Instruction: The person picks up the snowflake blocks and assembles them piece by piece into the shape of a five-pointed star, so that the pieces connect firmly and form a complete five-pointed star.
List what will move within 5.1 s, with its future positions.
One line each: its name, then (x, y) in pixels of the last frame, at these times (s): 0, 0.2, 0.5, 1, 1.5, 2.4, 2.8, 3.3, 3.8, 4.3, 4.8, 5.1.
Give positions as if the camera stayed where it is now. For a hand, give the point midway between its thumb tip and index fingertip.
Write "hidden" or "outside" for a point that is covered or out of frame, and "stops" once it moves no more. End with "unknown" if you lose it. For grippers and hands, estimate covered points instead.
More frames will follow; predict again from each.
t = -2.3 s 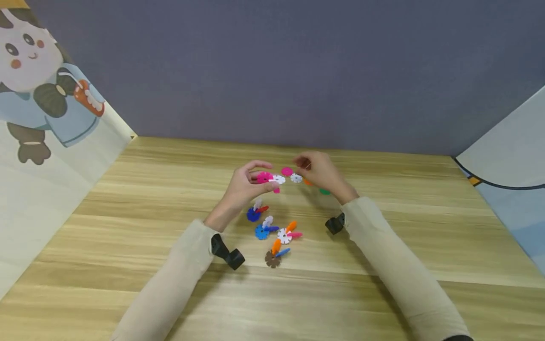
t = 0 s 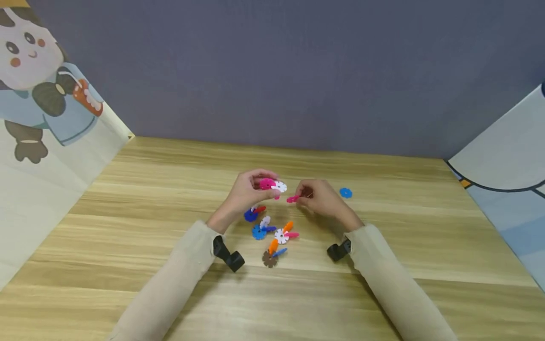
pink snowflake disc: (292, 199) (296, 191) (297, 190) (295, 184) (294, 184) (291, 184) (287, 183) (283, 182) (284, 181) (282, 183) (283, 185) (288, 190)
white, orange and pink snowflake cluster: (285, 234) (285, 234) (285, 234) (285, 234) (285, 234) (285, 234) (285, 234) (285, 234) (288, 232) (292, 211) (298, 182) (299, 176)
right hand: (300, 200) (302, 193) (302, 189) (299, 184) (296, 185) (294, 186) (293, 190) (288, 204) (286, 224) (295, 207) (307, 178) (308, 168)

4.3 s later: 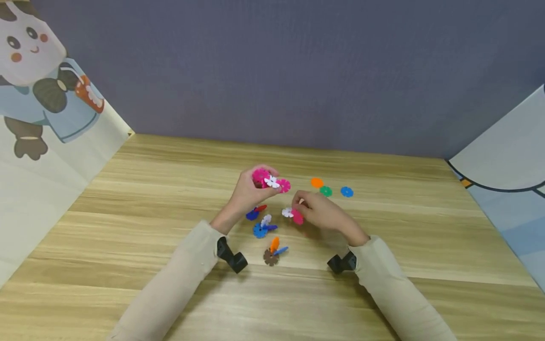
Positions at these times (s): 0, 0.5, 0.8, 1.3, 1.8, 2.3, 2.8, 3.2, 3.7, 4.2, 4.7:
pink and white snowflake block assembly: (267, 180) (269, 182) (273, 185) (278, 188) (278, 186) (276, 184) (274, 185) (275, 182) (274, 184) (292, 202) (290, 208)
pink snowflake disc: (284, 186) (285, 187) (289, 193) (294, 196) (293, 193) (290, 189) (289, 191) (291, 188) (289, 191) (302, 196) hidden
white, orange and pink snowflake cluster: (293, 214) (300, 186) (301, 180) (300, 176) (300, 174) (303, 175) (303, 178) (303, 174) (301, 177) (301, 181) (293, 189)
left hand: (281, 183) (283, 186) (287, 191) (291, 194) (291, 191) (289, 188) (288, 190) (290, 186) (287, 189) (291, 190) (293, 189)
right hand: (296, 209) (308, 180) (310, 170) (307, 168) (306, 170) (301, 177) (299, 183) (299, 180) (302, 183) (306, 182) (297, 190)

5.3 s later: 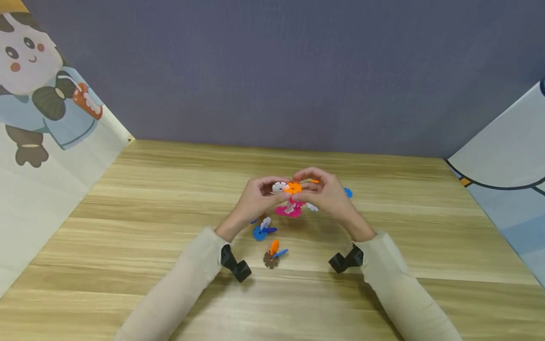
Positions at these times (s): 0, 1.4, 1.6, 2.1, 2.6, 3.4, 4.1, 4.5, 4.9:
pink and white snowflake block assembly: (290, 207) (278, 203) (279, 203) (274, 206) (272, 207) (275, 207) (275, 212) (278, 211) (281, 210)
white, orange and pink snowflake cluster: (288, 189) (278, 181) (279, 182) (279, 183) (279, 185) (282, 188) stops
white snowflake disc: (313, 207) (313, 207) (313, 206) (312, 202) (306, 191) (303, 191) stops
right hand: (296, 188) (317, 209) (318, 208) (316, 201) (310, 190) (305, 191) stops

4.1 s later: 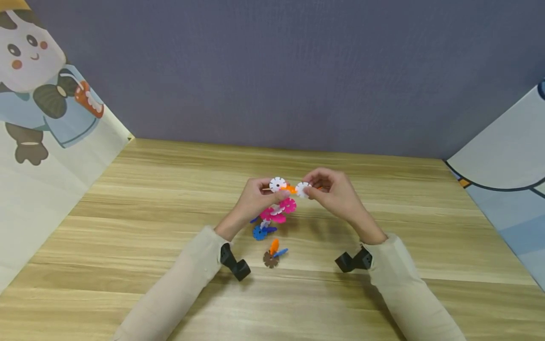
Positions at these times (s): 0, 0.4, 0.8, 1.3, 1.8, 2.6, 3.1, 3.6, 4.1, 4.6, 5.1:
pink and white snowflake block assembly: (276, 211) (279, 210) (282, 210) (283, 217) stops
pink snowflake disc: (290, 206) (292, 204) (294, 203) (293, 206) (294, 209) (292, 211) (293, 213) (294, 217) (297, 216) (294, 212) (292, 215)
white, orange and pink snowflake cluster: (284, 188) (283, 189) (282, 191) (283, 190) (284, 193) (285, 193) (288, 196) (290, 199) (292, 198) (290, 194) (282, 197)
white snowflake disc: (303, 189) (302, 189) (300, 191) (300, 189) (301, 192) (301, 194) (304, 197) (308, 201) (309, 200) (306, 197) (300, 199)
left hand: (289, 194) (291, 193) (290, 194) (290, 193) (294, 196) (295, 197) (296, 200) stops
right hand: (306, 188) (305, 189) (304, 191) (303, 188) (304, 190) (303, 192) (299, 200) (299, 205) (302, 202) stops

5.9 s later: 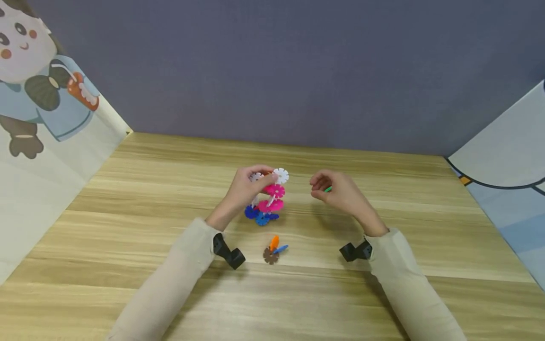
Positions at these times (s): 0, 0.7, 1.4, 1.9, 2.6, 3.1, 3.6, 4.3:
pink and white snowflake block assembly: (272, 202) (269, 204) (271, 212) (271, 214) (274, 224) (276, 228) (275, 227) (274, 224)
pink snowflake disc: (278, 191) (276, 195) (278, 201) (279, 204) (283, 215) stops
white, orange and pink snowflake cluster: (261, 177) (267, 187) (270, 192) (270, 193) (274, 203) (274, 207) (274, 208) hidden
white snowflake disc: (281, 176) (279, 179) (281, 184) (282, 187) (289, 198) stops
brown, orange and blue snowflake cluster: (273, 251) (273, 251) (280, 252) (287, 245) (310, 184) (305, 185) stops
left hand: (278, 175) (276, 177) (279, 182) (281, 185) (288, 195) (290, 199) stops
right hand: (313, 191) (274, 240) (283, 251) (286, 256) (309, 186) (303, 187) (303, 188) (302, 192)

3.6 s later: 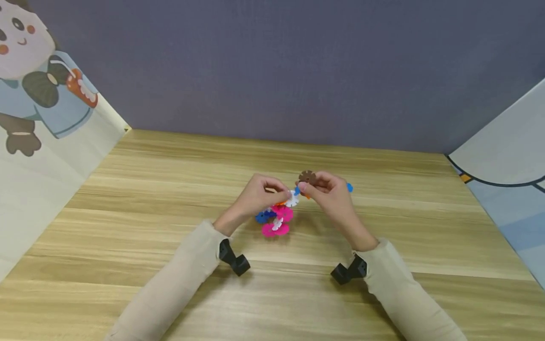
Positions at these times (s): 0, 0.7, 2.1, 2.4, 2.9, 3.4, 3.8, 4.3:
pink and white snowflake block assembly: (277, 224) (276, 221) (303, 227) (303, 228) (292, 233) (294, 232) (297, 224) (295, 222)
pink snowflake disc: (286, 214) (285, 212) (305, 218) (304, 218) (298, 221) (298, 219) (304, 212) (305, 211)
white, orange and pink snowflake cluster: (276, 206) hidden (286, 212) (286, 215) (282, 214) (283, 214) (288, 201) (291, 197)
white snowflake disc: (292, 199) (293, 198) (300, 203) (299, 204) (296, 202) (296, 200) (302, 194) (307, 192)
brown, orange and blue snowflake cluster: (305, 183) (305, 185) (302, 186) (301, 187) (305, 185) (307, 185) (315, 179) (321, 176)
right hand: (304, 185) (304, 189) (307, 190) (305, 190) (297, 196) (299, 197) (307, 187) (313, 185)

